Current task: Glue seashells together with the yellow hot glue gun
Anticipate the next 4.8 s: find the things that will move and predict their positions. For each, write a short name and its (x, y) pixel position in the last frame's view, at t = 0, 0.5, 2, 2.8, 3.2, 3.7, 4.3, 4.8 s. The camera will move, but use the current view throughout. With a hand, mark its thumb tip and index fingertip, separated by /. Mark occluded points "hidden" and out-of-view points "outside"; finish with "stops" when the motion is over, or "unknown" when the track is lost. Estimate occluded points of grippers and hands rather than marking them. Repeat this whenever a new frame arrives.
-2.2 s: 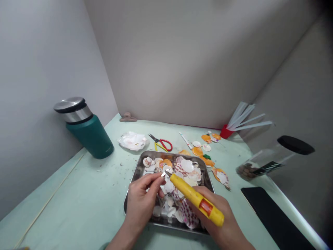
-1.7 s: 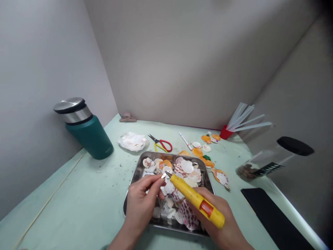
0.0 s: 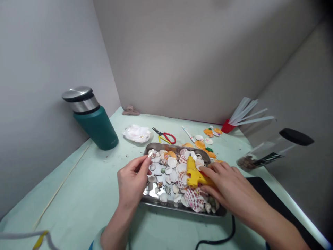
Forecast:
yellow hot glue gun: (196, 176) (192, 163) (192, 163) (192, 163) (192, 163) (192, 163) (195, 176) (226, 185)
small silver metal clip: (150, 155) (140, 149) (173, 172) (176, 174) (176, 174) (171, 167) (172, 168) (175, 172)
tiny speckled seashell: hidden hidden (183, 171) (178, 172) (177, 172) (172, 166) stops
left hand: (150, 158)/(150, 159) (139, 155)/(140, 155) (171, 177)/(175, 176) (173, 179)/(178, 179) (173, 179)/(178, 180) (170, 170)/(172, 178) (169, 167)/(171, 178) (173, 175)/(175, 177)
right hand: (202, 184)/(198, 172) (162, 162)/(162, 159) (184, 168)/(184, 171) (181, 176)/(180, 173) (179, 175)/(179, 175) (189, 171)/(188, 166) (204, 180)/(202, 175) (182, 171)/(174, 171)

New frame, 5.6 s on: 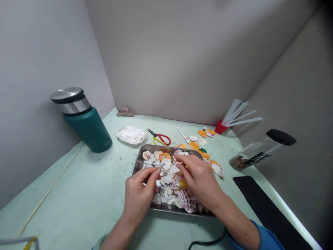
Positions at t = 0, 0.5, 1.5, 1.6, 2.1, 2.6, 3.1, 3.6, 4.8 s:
yellow hot glue gun: (185, 182) (190, 177) (188, 191) (189, 191) (189, 191) (189, 190) (188, 192) (189, 189) (191, 190)
right hand: (181, 165)/(175, 160) (203, 185)/(196, 176) (183, 199)/(181, 194) (184, 198)/(181, 192) (185, 198)/(182, 189) (185, 198)/(182, 189) (185, 197)/(181, 190) (185, 197)/(181, 192) (187, 198)/(183, 191)

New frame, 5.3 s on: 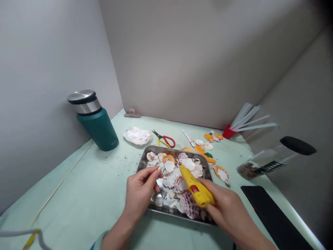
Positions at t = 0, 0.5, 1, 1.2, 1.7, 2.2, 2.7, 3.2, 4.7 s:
yellow hot glue gun: (196, 187) (189, 188) (194, 191) stops
small silver metal clip: (160, 167) (160, 166) (157, 165) (159, 165) (162, 169) (169, 174) stops
tiny pale seashell: hidden hidden hidden hidden (179, 168) (175, 171) (174, 172) stops
left hand: (160, 170)/(162, 173) (159, 169)/(160, 170) (157, 168)/(158, 167) (159, 169)/(159, 168) (161, 173)/(163, 172) (167, 178)/(170, 178) (169, 179)/(172, 181) (168, 179)/(171, 180) (169, 175)/(170, 184)
right hand: (204, 198)/(194, 183) (192, 183)/(191, 182) (166, 172)/(166, 167) (176, 167)/(176, 168) (181, 173)/(178, 168) (177, 173)/(174, 171) (175, 176)/(173, 175) (174, 177)/(173, 172) (180, 175)/(180, 180)

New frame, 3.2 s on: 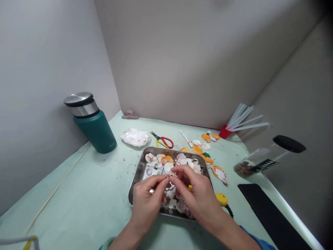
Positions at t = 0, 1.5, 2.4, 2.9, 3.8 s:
right hand: (173, 178)/(172, 173) (179, 176)/(179, 180) (183, 177)/(183, 176) (181, 177)/(176, 170) (178, 175)/(174, 173)

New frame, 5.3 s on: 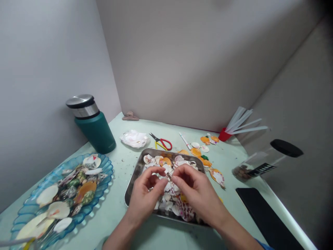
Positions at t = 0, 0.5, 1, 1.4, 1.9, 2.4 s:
right hand: (174, 177)/(175, 182) (174, 180)/(169, 177) (172, 185)/(166, 174) (173, 185)/(166, 175) (172, 184)/(166, 176) (172, 184)/(168, 170)

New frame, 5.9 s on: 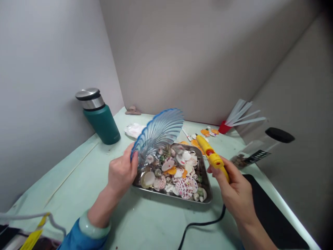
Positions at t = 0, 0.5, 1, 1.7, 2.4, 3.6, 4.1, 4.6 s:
yellow hot glue gun: (212, 157) (207, 156) (203, 157) (194, 165) (207, 161) (188, 153) (194, 171) (190, 172)
blue shell-shaped plate: (158, 135) (103, 140) (103, 153) (103, 176) stops
left hand: (136, 154)/(135, 145) (84, 166)/(69, 161) unknown
right hand: (213, 167)/(212, 157) (210, 168)/(210, 159) (206, 170)/(207, 160) (199, 176)/(197, 164) (198, 175)/(197, 173) (177, 164)/(179, 162) (187, 180)/(189, 180) (183, 180)/(184, 181)

